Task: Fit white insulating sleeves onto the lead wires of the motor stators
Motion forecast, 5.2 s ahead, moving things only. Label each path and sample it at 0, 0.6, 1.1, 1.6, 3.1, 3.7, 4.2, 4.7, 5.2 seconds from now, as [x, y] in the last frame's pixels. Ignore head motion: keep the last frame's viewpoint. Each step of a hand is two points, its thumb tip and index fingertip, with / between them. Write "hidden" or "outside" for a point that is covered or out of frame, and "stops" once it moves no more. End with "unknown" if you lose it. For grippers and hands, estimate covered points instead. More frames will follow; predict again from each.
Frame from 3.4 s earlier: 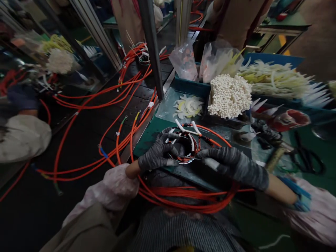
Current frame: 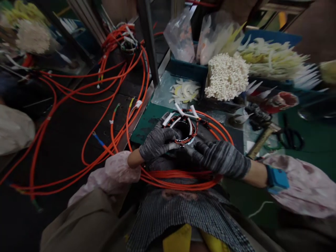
metal pick with dark handle: [193, 146] [222, 141] [240, 137] stops
small green wire piece: hidden hidden [277, 150] [322, 144] [201, 141] [218, 126] [231, 125] [196, 130] [203, 128]
yellow insulation paper strip: hidden hidden hidden hidden hidden [167, 78] [185, 142] stops
left hand: [179, 145]/[177, 142] [174, 144]/[179, 145] [178, 143]/[183, 145] [189, 156]/[198, 154] [180, 89]/[172, 91] [158, 84]/[160, 82] [175, 147]/[182, 140] [178, 145]/[185, 140] [178, 142]/[184, 140]
right hand: [193, 153]/[181, 152] [264, 136]/[263, 120] [267, 150]/[274, 145] [284, 151]/[294, 150] [204, 150]/[203, 141] [213, 133]/[211, 128] [229, 130]/[223, 126] [192, 137]/[191, 129] [199, 133]/[200, 127]

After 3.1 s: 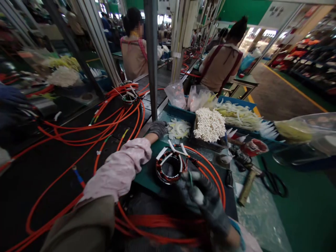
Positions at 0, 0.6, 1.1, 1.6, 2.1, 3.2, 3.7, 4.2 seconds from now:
small green wire piece: [191, 179] [206, 165] [216, 165] [187, 167] [192, 166] [184, 166] [164, 167] [162, 169]
yellow insulation paper strip: hidden [165, 118] [177, 178] [177, 179] [179, 179] [178, 178] hidden hidden
left hand: [175, 126]/[168, 126] [157, 121]/[159, 120] [166, 183]/[173, 176] [169, 181]/[176, 176] [169, 178]/[176, 177] [167, 182]/[173, 177] [152, 176]/[157, 181] unknown
right hand: [193, 190]/[193, 179] [202, 171]/[201, 166] [215, 170]/[211, 165] [183, 174]/[182, 165] [189, 171]/[190, 164] [181, 173]/[180, 164] [164, 172]/[166, 163] [161, 172]/[162, 167]

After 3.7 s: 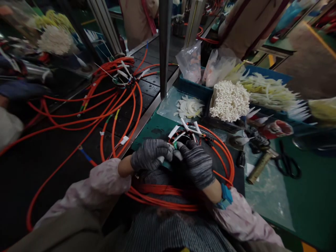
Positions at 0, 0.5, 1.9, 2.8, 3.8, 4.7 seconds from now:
motor stator with orange lead cables: [184, 146] [185, 142] [178, 162] [180, 165] stops
right hand: [175, 150]/[176, 142] [172, 150]/[172, 145] [175, 176]/[167, 171] [178, 179]/[170, 174] [181, 178]/[172, 174] [178, 180]/[171, 173]

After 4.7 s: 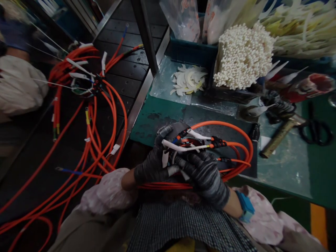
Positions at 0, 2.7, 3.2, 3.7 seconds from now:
metal pick with dark handle: [255, 132] [204, 166] [201, 171] hidden
left hand: [182, 169]/[172, 128] [177, 164]/[167, 134] unknown
right hand: [181, 165]/[173, 159] [214, 175]/[203, 158] [209, 177]/[196, 163] unknown

